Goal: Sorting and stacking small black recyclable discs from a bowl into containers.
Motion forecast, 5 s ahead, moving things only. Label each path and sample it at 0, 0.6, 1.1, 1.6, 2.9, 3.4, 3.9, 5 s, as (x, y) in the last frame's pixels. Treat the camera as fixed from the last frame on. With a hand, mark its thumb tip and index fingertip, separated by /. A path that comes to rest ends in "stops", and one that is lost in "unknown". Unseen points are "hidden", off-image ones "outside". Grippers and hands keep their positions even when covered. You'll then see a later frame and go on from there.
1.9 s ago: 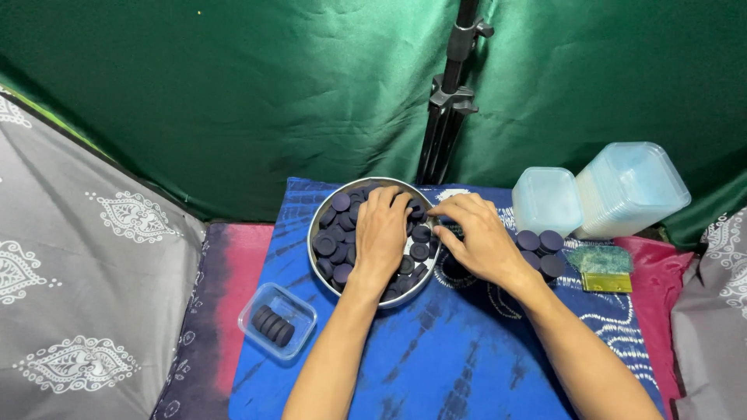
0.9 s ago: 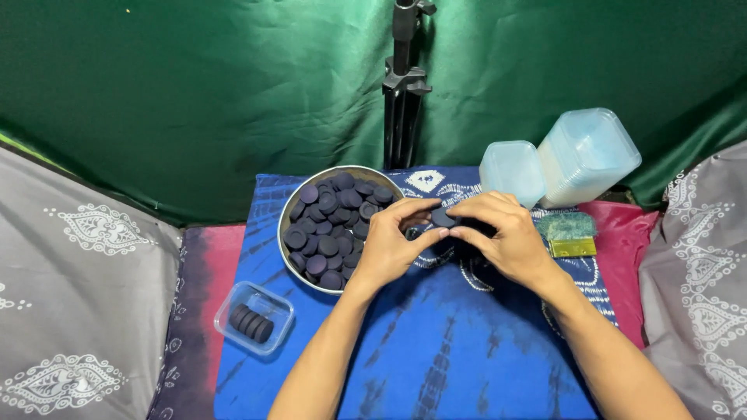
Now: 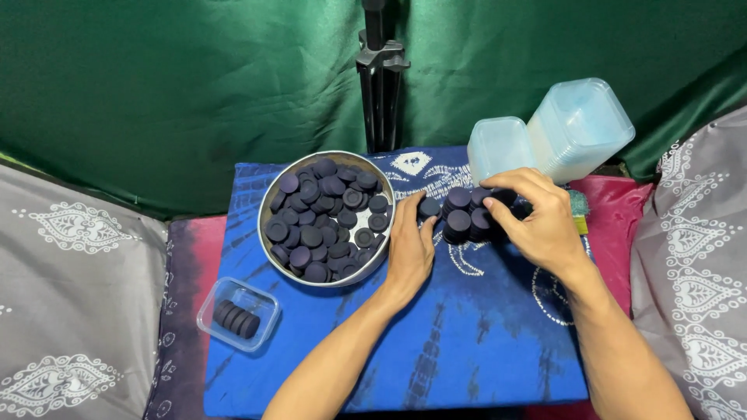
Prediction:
small black disc: hidden hidden hidden hidden hidden hidden (404, 203) (434, 208)
left hand: (432, 218)/(424, 192) (437, 224)/(429, 196) (438, 225)/(429, 196) (436, 227)/(426, 197) (319, 240)/(307, 219) (324, 239)/(318, 204) (417, 219)/(393, 186) (430, 223)/(428, 179)
right hand: (489, 197)/(483, 184) (477, 205)/(471, 195) (475, 209)/(469, 199) (474, 212)/(466, 201) (335, 243)/(324, 235) (349, 232)/(325, 226) (446, 204)/(419, 196) (483, 208)/(470, 195)

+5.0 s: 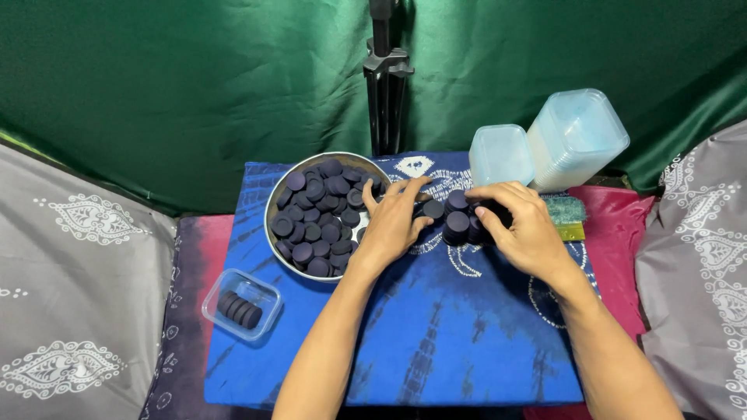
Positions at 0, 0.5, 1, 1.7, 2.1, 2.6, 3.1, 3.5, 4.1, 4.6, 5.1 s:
small black disc: hidden hidden hidden hidden hidden hidden (324, 206) (420, 201) (429, 202) (438, 208) (438, 209)
left hand: (429, 223)/(427, 181) (429, 224)/(426, 180) (431, 224)/(427, 181) (306, 240)/(288, 194) (291, 243)/(281, 212) (288, 241)/(280, 218) (335, 219)/(324, 191) (426, 217)/(415, 186) (430, 215)/(429, 191) (436, 223)/(437, 185) (436, 225)/(440, 199)
right hand: (479, 209)/(466, 196) (472, 213)/(464, 198) (471, 216)/(464, 201) (371, 229)/(361, 214) (309, 240)/(284, 214) (306, 238)/(278, 220) (349, 227)/(337, 200) (438, 213)/(426, 196) (482, 200)/(468, 182) (479, 205)/(470, 186) (475, 207)/(469, 188)

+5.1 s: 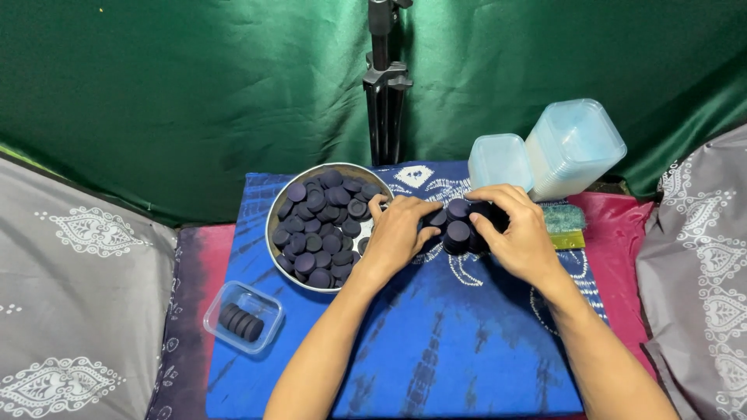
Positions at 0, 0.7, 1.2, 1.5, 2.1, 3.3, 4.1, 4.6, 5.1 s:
small purplish-black disc: hidden hidden hidden hidden hidden (416, 225) (437, 209) stops
left hand: (435, 233)/(438, 207) (435, 231)/(439, 208) (352, 236)/(346, 191) (314, 252)/(303, 217) (306, 242)/(298, 227) (418, 242)/(418, 208) (440, 224)/(436, 190) (438, 227)/(436, 194) (434, 229)/(437, 200)
right hand: (473, 215)/(467, 196) (468, 218)/(462, 202) (417, 218)/(409, 205) (361, 228)/(352, 215) (344, 243)/(333, 231) (422, 237)/(420, 215) (471, 218)/(445, 211) stops

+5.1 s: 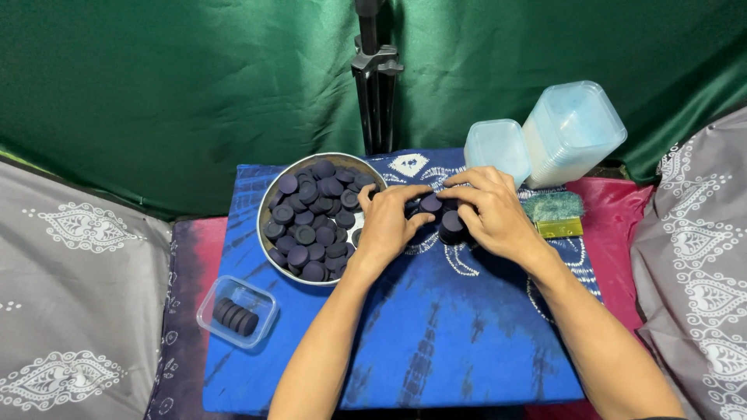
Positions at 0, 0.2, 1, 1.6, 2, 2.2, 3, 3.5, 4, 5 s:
small black disc: hidden hidden hidden hidden hidden hidden (324, 220) (362, 225) (415, 227) (428, 233)
left hand: (428, 218)/(430, 189) (430, 217)/(431, 188) (432, 220)/(431, 188) (431, 217)/(430, 183) (352, 220)/(343, 187) (330, 240)/(325, 219) (329, 224)/(317, 201) (355, 224)/(345, 201) (418, 238)/(422, 199) (424, 249)/(412, 204)
right hand: (466, 205)/(442, 198) (461, 202)/(448, 193) (455, 203)/(448, 193) (455, 202)/(449, 192) (394, 212)/(389, 203) (353, 224)/(348, 213) (353, 228)/(346, 216) (368, 225)/(363, 213) (443, 210)/(439, 197) (461, 214)/(458, 202)

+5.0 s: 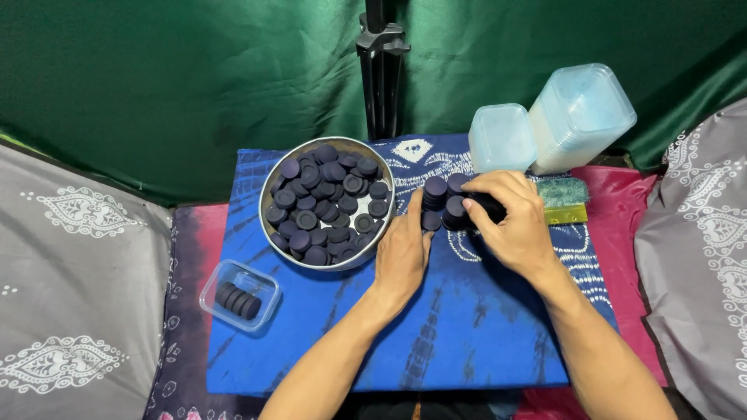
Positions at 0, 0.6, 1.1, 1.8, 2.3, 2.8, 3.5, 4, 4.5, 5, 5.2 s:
small black disc: hidden hidden hidden (390, 200) (432, 216) (433, 219) (429, 218) (429, 218) hidden hidden hidden
small purplish-black disc: hidden hidden hidden hidden hidden hidden hidden (336, 238) (339, 237) (411, 213) (424, 212)
left hand: (427, 235)/(416, 190) (375, 231)/(368, 198) (332, 243)/(335, 226) (385, 209)/(387, 191) (431, 229)/(428, 195) (431, 234)/(424, 197) (421, 244)/(420, 210) (339, 255)/(333, 247) (332, 236)/(335, 227) (407, 227)/(402, 209) (430, 230)/(411, 189)
right hand: (466, 199)/(462, 188) (412, 208)/(405, 200) (351, 233)/(346, 227) (407, 207)/(400, 192) (479, 191)/(466, 183) (480, 195)/(470, 188) (455, 206)/(446, 201) (350, 244)/(347, 237) (352, 238)/(349, 230) (438, 215)/(422, 205) (470, 205)/(456, 197)

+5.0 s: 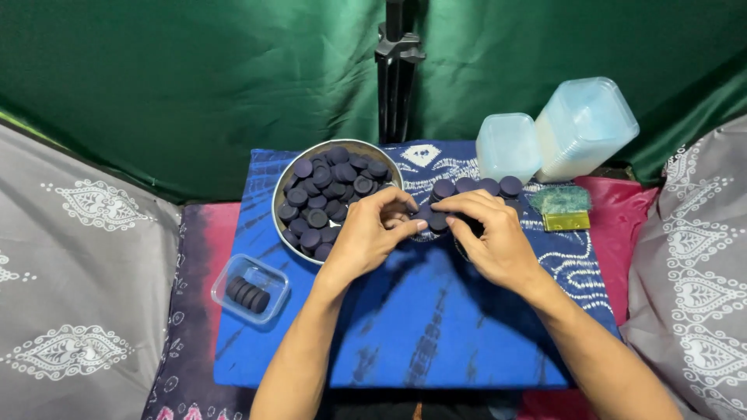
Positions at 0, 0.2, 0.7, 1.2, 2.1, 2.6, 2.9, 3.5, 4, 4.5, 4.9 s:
small purplish-black disc: (425, 213) (436, 214) (442, 217) (442, 217) hidden hidden hidden hidden hidden hidden hidden
small black disc: hidden hidden hidden hidden hidden (362, 208) (389, 199) (436, 207) (438, 215) stops
left hand: (420, 227)/(416, 210) (441, 232)/(424, 191) (445, 232)/(433, 192) (441, 237)/(432, 189) (368, 229)/(367, 216) (360, 214)/(362, 199) (388, 207)/(386, 187) (438, 225)/(429, 187) (443, 227)/(429, 195) stops
right hand: (450, 217)/(435, 207) (481, 208)/(468, 200) (489, 208)/(482, 202) (476, 215)/(469, 210) (385, 219)/(376, 217) (378, 218)/(372, 202) (408, 211)/(395, 191) (450, 213)/(443, 206) (460, 221)/(450, 218) (458, 227)/(448, 216) (462, 231)/(447, 215)

